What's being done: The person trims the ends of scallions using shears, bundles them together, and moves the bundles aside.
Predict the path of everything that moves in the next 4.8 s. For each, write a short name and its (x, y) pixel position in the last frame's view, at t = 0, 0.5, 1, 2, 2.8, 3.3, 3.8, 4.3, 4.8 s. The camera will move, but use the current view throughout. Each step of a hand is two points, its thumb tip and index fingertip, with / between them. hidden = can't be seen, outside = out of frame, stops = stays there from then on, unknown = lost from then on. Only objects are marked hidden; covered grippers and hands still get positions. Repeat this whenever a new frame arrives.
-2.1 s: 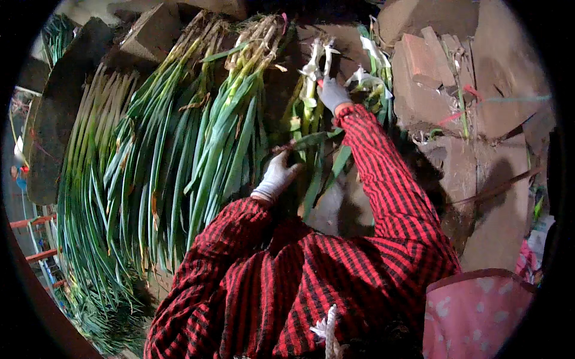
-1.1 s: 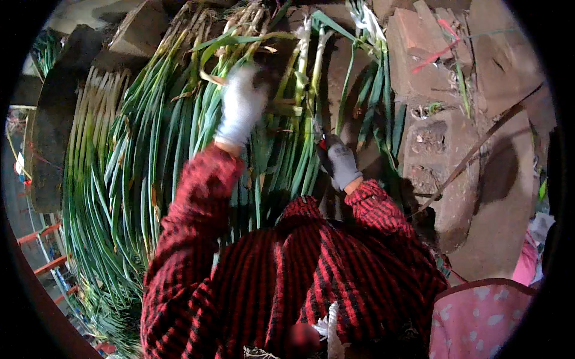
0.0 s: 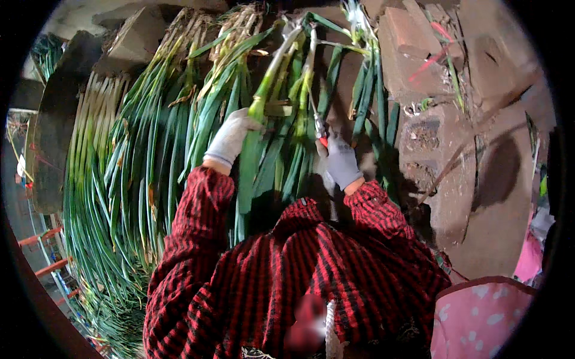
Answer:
red-handled shears: (320, 129) (309, 119) (315, 50) (296, 118) (309, 91) (313, 72) (309, 104) (319, 73) (318, 78)
thick scallion: (257, 108) (287, 117) (285, 110) (295, 95) stops
leafy scallion: (280, 81) (280, 81) (280, 81) (280, 81) (279, 110) (268, 100) (273, 109) (276, 119) (275, 119)
left hand: (255, 126)/(260, 123) (291, 129)/(286, 125) (288, 132)/(283, 132) (275, 135)/(270, 119) (282, 131)/(276, 127) (272, 119)/(272, 120) (273, 125)/(273, 122) (279, 136)/(277, 130) (275, 139)/(275, 131)
right hand: (319, 143)/(328, 136) (320, 132)/(320, 114) (312, 56)/(321, 52) (299, 131)/(305, 118) (307, 100)/(316, 93) (310, 80)/(317, 71) (306, 115)/(318, 103) (316, 81)/(325, 77) (317, 85)/(327, 81)

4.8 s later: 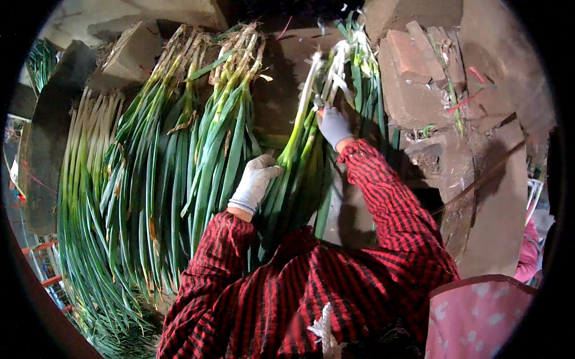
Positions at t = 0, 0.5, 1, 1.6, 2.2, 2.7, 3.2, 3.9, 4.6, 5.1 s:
red-handled shears: (318, 104) (357, 129) (368, 140) stops
leafy scallion: (286, 157) (295, 143) hidden hidden hidden hidden hidden hidden hidden hidden
bundle of peeled scallions: hidden hidden (311, 137) (300, 128) (282, 294) (242, 319) (209, 321) (216, 305) (240, 328) (251, 318)
left hand: (279, 171)/(278, 162) (296, 156)/(292, 150) (307, 140)/(307, 136) (300, 122)/(299, 118) (243, 224)/(242, 197) (246, 319)/(230, 297) (222, 319)/(217, 296) (224, 311)/(218, 288) (244, 310)/(243, 290) (258, 275)/(236, 250)
right hand: (318, 111)/(327, 107) (352, 129)/(365, 118) (312, 140)/(318, 141) (304, 129)/(289, 129) (343, 39)/(326, 32) (295, 91)/(291, 79) (354, 76)/(362, 62) (334, 118)/(332, 111) (271, 192)/(234, 180) (275, 140)/(219, 174)

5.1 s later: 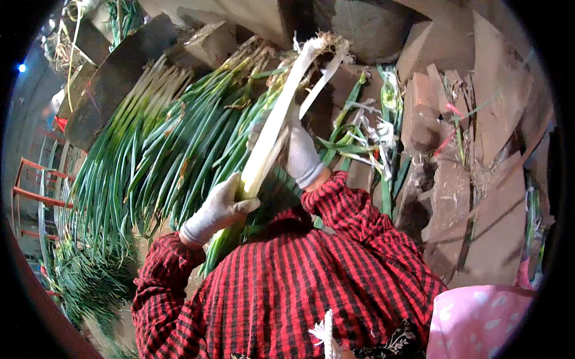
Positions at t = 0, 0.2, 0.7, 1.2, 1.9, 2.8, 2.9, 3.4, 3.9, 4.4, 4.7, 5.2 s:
red-handled shears: (376, 154) (376, 154) (376, 154) (376, 154) (376, 154) (376, 154) (376, 154) (376, 154) (376, 154) (383, 168) (368, 173) (384, 204)
bundle of peeled scallions: (249, 184) (250, 177) (233, 213) (43, 192) (130, 106) (119, 98) (124, 104) stops
left hand: (260, 205)/(249, 189) (262, 195)/(259, 179) (238, 231)/(239, 219) (51, 207)/(47, 197) (152, 106)/(149, 100) (139, 89)/(137, 89) (156, 90)/(157, 89) (182, 87)/(179, 82) (204, 96)/(193, 109) (218, 98)/(208, 78) (344, 179)/(344, 186) (371, 212)/(369, 204)
right hand: (301, 105)/(262, 118) (287, 112)/(252, 122) (377, 65)/(374, 66) (376, 133)/(378, 126) (362, 195)/(367, 193) (355, 223)/(355, 225) (361, 226)/(359, 228) (360, 214)/(382, 211) (328, 167)/(343, 156) (377, 197)/(386, 195) (359, 220)/(357, 217) (377, 216)/(389, 201)

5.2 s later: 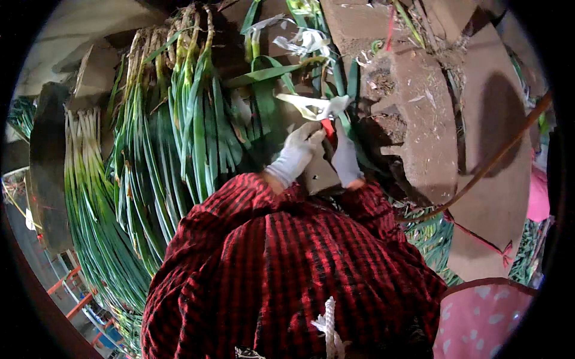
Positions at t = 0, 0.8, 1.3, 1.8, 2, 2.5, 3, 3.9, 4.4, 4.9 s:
red-handled shears: (327, 124) (284, 10) (274, 127) (315, 150) (310, 166) (283, 178) (272, 66) (253, 110) (254, 49) (269, 51)
bunch of scallion leaves and peels: (296, 49) outside (249, 13) stops
left hand: (319, 136)/(315, 127) outside (265, 107)/(264, 101) (203, 44)/(210, 40) (249, 26)/(256, 28) (267, 166)/(264, 149) (214, 171)/(218, 150) (234, 115)/(232, 107) (243, 116)/(239, 110) (242, 101)/(236, 98)
right hand: (327, 136)/(335, 116) (284, 17)/(283, 26) (279, 143)/(287, 135) (316, 165)/(317, 162) (311, 180)/(312, 173) (285, 187)/(294, 160) (268, 80)/(280, 76) (263, 119)/(257, 98) (250, 51)/(259, 36) (267, 58)/(273, 39)

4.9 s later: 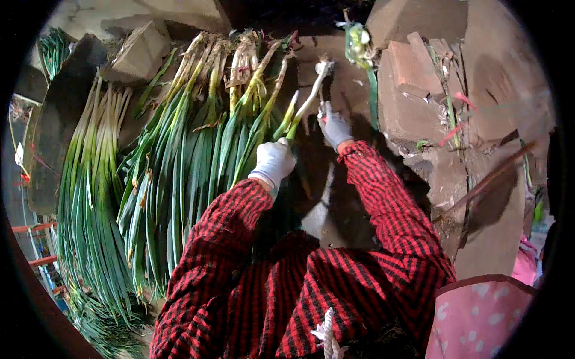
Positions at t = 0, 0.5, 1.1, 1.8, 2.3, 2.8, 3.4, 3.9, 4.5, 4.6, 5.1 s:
red-handled shears: (323, 111) (324, 152) (302, 187) (304, 182) (310, 166) (315, 157) (300, 161) (283, 155) (292, 83) (289, 105) (292, 108)
slender curved scallion: (292, 132) (299, 155) (290, 149) (291, 150) (289, 152) (299, 162) (316, 167) stops
scallion with loose white skin: hidden hidden hidden hidden hidden (267, 129) (266, 125) (264, 130) (267, 127) (266, 129) (278, 133)
left hand: (286, 153)/(280, 147) (297, 165)/(288, 164) (286, 155)/(284, 156) (283, 154)/(283, 156) (281, 152)/(281, 159) (291, 172)/(292, 162) (272, 160)/(261, 141) (255, 138)/(253, 136) (260, 148)/(258, 136) (268, 152)/(271, 145) (285, 151)/(273, 149)
right hand: (318, 117)/(328, 100) (321, 161)/(331, 139) (316, 198)/(309, 179) (315, 190)/(310, 170) (306, 175)/(314, 152) (312, 165)/(320, 143) (296, 171)/(303, 147) (284, 166)/(286, 143) (288, 89)/(296, 80) (286, 114)/(292, 94) (291, 117)/(297, 97)

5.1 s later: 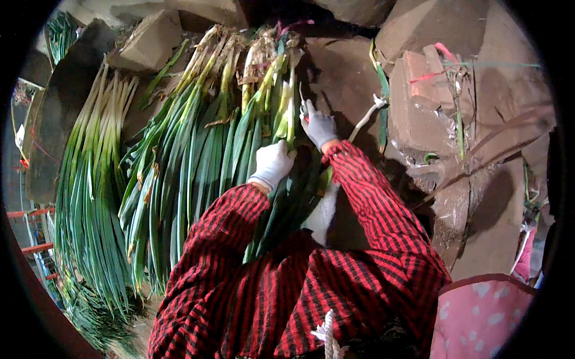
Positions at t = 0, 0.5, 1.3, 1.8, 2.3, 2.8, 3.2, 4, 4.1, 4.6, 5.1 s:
red-handled shears: (304, 109) (321, 100) (331, 155) (270, 129) (292, 67) (323, 127) (319, 150) (309, 152) (308, 153) (303, 99) (320, 114)
scallion with loose white skin: (290, 135) (290, 145) (331, 150) (331, 150) (331, 150) (331, 150) hidden hidden hidden hidden hidden
straight scallion: hidden hidden (264, 97) (250, 114) (258, 105) (271, 131) (326, 193) (321, 197) stops
left hand: (295, 153)/(283, 150) (292, 162)/(281, 160) (309, 184)/(300, 172) (255, 151)/(249, 137) (262, 139)/(258, 122) (260, 152)/(264, 140) (312, 213)/(307, 206) (282, 158)/(287, 154) (283, 158)/(288, 154) (284, 160)/(286, 153) (280, 148)/(288, 146)
right hand: (302, 119)/(309, 100) (317, 108)/(325, 93) (325, 160)/(334, 137) (271, 140)/(274, 120) (289, 75)/(295, 66) (319, 136)/(327, 116) (318, 159)/(322, 138) (308, 163)/(315, 143) (307, 163)/(312, 143) (297, 104)/(305, 90) (315, 118)/(321, 103)

